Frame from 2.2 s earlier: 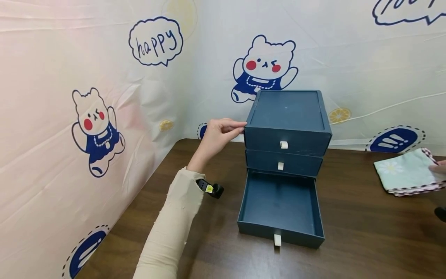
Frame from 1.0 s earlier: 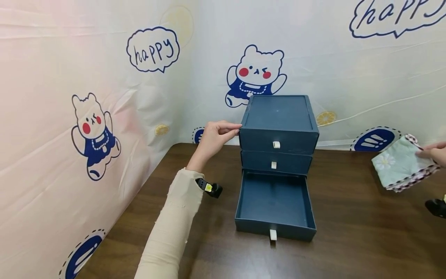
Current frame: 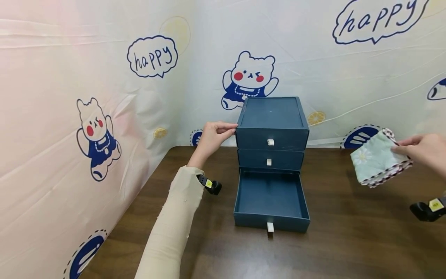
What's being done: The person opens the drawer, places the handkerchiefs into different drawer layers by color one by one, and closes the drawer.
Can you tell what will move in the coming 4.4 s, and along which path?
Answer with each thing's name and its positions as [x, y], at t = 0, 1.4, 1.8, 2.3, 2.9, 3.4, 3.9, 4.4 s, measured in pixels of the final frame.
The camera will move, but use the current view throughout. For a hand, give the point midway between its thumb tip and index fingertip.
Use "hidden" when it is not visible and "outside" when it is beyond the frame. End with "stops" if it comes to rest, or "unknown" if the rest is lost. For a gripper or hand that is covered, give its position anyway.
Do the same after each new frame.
mint green daisy handkerchief: [380, 158] [331, 170] [317, 176] [298, 179] [275, 181] [262, 184] [265, 191] [263, 194]
right hand: [393, 147] [338, 158] [325, 164] [307, 169] [283, 172] [269, 178] [269, 185] [273, 189]

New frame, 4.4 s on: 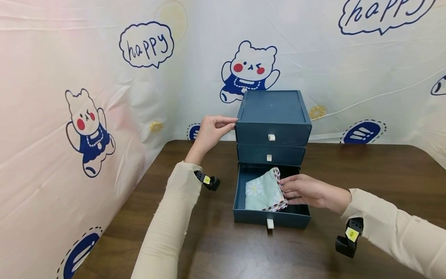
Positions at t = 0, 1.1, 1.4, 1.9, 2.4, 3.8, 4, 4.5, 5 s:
dark blue drawer with white pull tab: [271, 198] [271, 198] [271, 198] [271, 198] [271, 198] [270, 194] [270, 191] [269, 188] [269, 182]
right hand: [273, 186] [280, 187] [286, 186] [285, 203] [275, 226] [263, 224] [263, 221] [263, 212] [264, 199]

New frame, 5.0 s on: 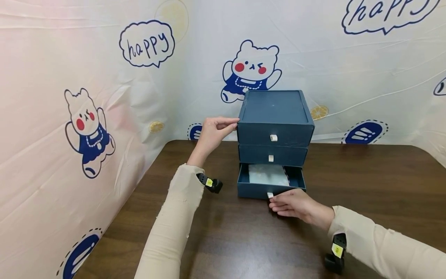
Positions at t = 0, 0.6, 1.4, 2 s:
dark blue drawer with white pull tab: [271, 183] [271, 176] [270, 171] [270, 172]
right hand: [266, 200] [266, 187] [267, 178] [267, 177]

